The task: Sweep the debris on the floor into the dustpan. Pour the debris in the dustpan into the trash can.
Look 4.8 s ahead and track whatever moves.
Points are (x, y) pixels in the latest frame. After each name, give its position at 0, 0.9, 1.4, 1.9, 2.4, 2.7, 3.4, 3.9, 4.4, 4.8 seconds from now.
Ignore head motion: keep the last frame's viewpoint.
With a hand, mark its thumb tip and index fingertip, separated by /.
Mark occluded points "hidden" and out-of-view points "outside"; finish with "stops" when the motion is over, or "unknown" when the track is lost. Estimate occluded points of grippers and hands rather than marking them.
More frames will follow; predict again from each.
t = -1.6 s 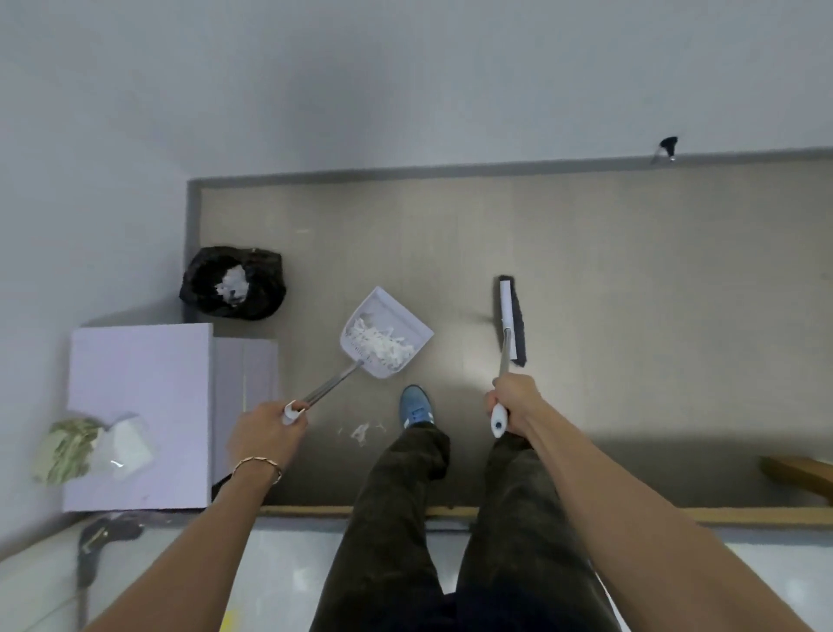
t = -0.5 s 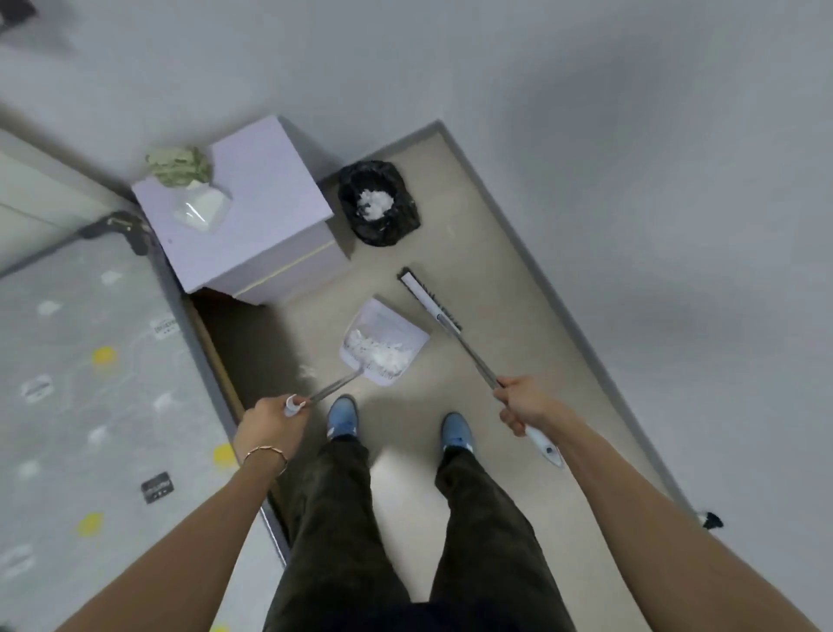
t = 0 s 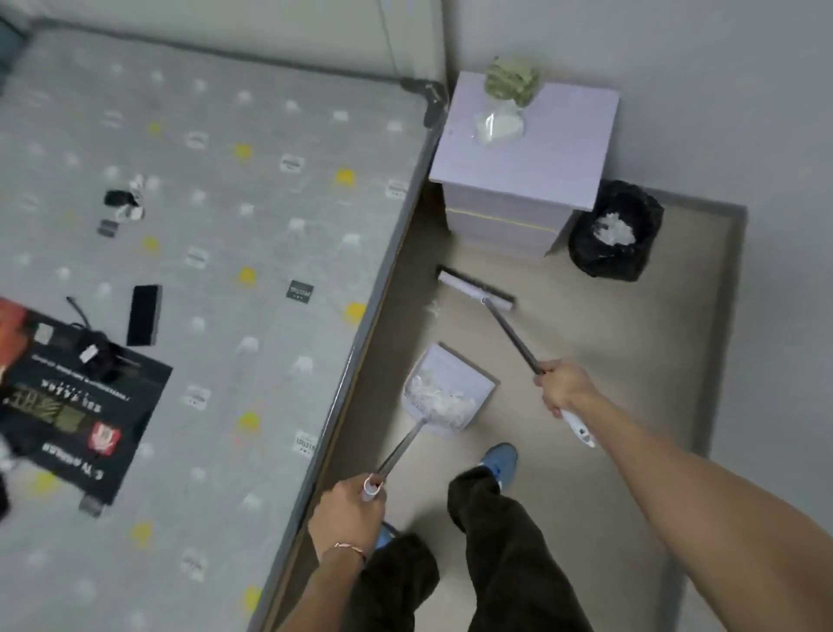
lavender long-handled dustpan: (446, 390) (390, 537) (421, 547) (424, 545) (401, 567) (397, 577) (415, 624) (466, 599) (619, 591) outside
broom with black bristles: (487, 302) (475, 482) (585, 484) (509, 529) (478, 566) (477, 571) (539, 614) outside outside outside
pile of white paper scraps: (440, 400) (371, 594) (412, 607) (418, 595) (381, 620) (378, 631) outside outside outside outside
left hand: (378, 482)/(377, 488) outside (327, 617)/(324, 623) (350, 601)/(352, 597) (332, 603)/(333, 597) (330, 620)/(331, 612) (336, 624)/(334, 623) (366, 599)/(361, 591) (487, 574)/(481, 568) (663, 476)/(638, 488)
right hand: (542, 383)/(535, 372) (574, 587)/(564, 556) (674, 630)/(647, 596) outside outside outside outside outside outside outside

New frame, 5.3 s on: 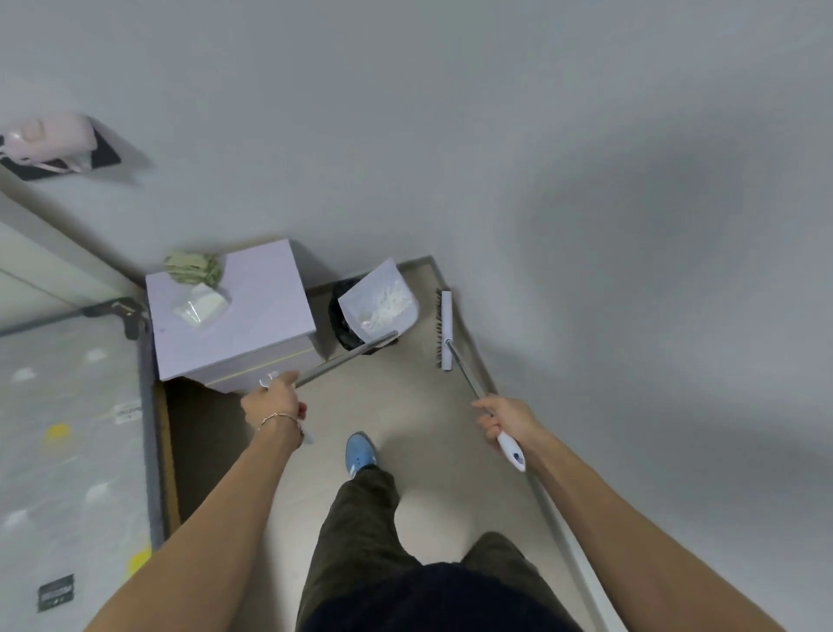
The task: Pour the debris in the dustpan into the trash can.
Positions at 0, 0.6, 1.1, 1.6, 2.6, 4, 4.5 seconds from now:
lavender long-handled dustpan: (379, 305) (341, 255) (344, 256) (343, 251) (335, 248) (355, 248) (349, 310)
broom with black bristles: (449, 343) (384, 270) (372, 250) (371, 238) (371, 247) (408, 283) (430, 294)
pile of white paper scraps: (387, 310) (373, 285) (368, 296) (362, 298) (354, 309) stops
left hand: (296, 373)/(295, 386) (257, 373)/(265, 360) (269, 377)/(269, 371) (274, 378)/(270, 379) (266, 382)/(258, 385) (230, 343)/(240, 343) (263, 347)/(267, 358)
right hand: (476, 412)/(485, 405) (417, 325)/(423, 320) (409, 302)/(419, 294) (409, 294)/(421, 283) (410, 294)/(413, 294) (447, 324)/(449, 321) (475, 343)/(473, 334)

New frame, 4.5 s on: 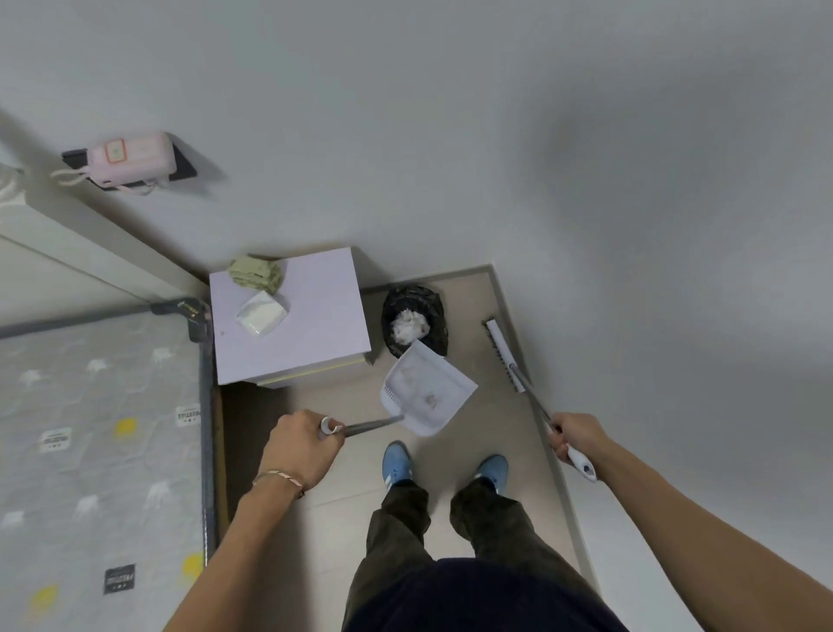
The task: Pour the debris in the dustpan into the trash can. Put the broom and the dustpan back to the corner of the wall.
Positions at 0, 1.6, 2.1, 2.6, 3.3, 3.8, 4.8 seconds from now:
lavender long-handled dustpan: (427, 390) (407, 403) (399, 402) (430, 407) (495, 341) (446, 309) (434, 302)
broom with black bristles: (512, 366) (507, 428) (425, 415) (522, 389) (531, 374) (511, 321) (483, 313)
left hand: (335, 427)/(338, 437) (347, 411)/(336, 417) (353, 406)/(344, 407) (352, 428)/(351, 439) (351, 476)/(362, 465) (372, 457)/(367, 463) (358, 454)/(351, 458)
right hand: (558, 433)/(560, 426) (510, 521)/(508, 515) (456, 498)/(453, 495) (557, 456)/(563, 453) (588, 408)/(597, 410) (571, 396)/(573, 384) (552, 383)/(551, 367)

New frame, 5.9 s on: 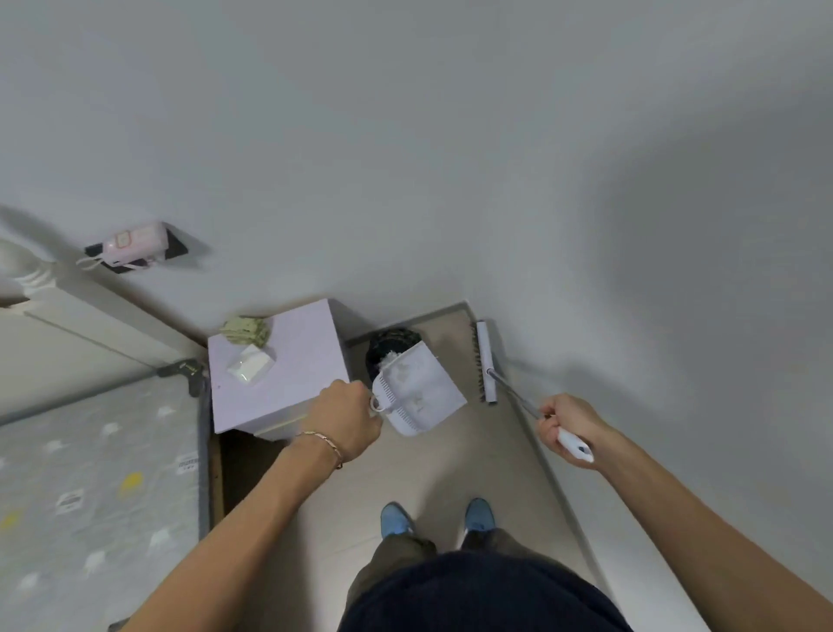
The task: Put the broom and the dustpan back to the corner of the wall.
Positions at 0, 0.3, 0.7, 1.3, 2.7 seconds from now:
lavender long-handled dustpan: (416, 390) (470, 407) (505, 419) (515, 381) (444, 285)
broom with black bristles: (491, 371) (500, 415) (497, 412) (502, 363) (437, 254)
left hand: (369, 407)/(366, 417) (455, 425)/(457, 420) (488, 443)/(487, 443) (482, 393)/(477, 397) (441, 250)/(448, 247)
right hand: (546, 416)/(547, 409) (530, 460)/(528, 450) (522, 469)/(505, 462) (492, 400)/(479, 388) (453, 221)/(444, 235)

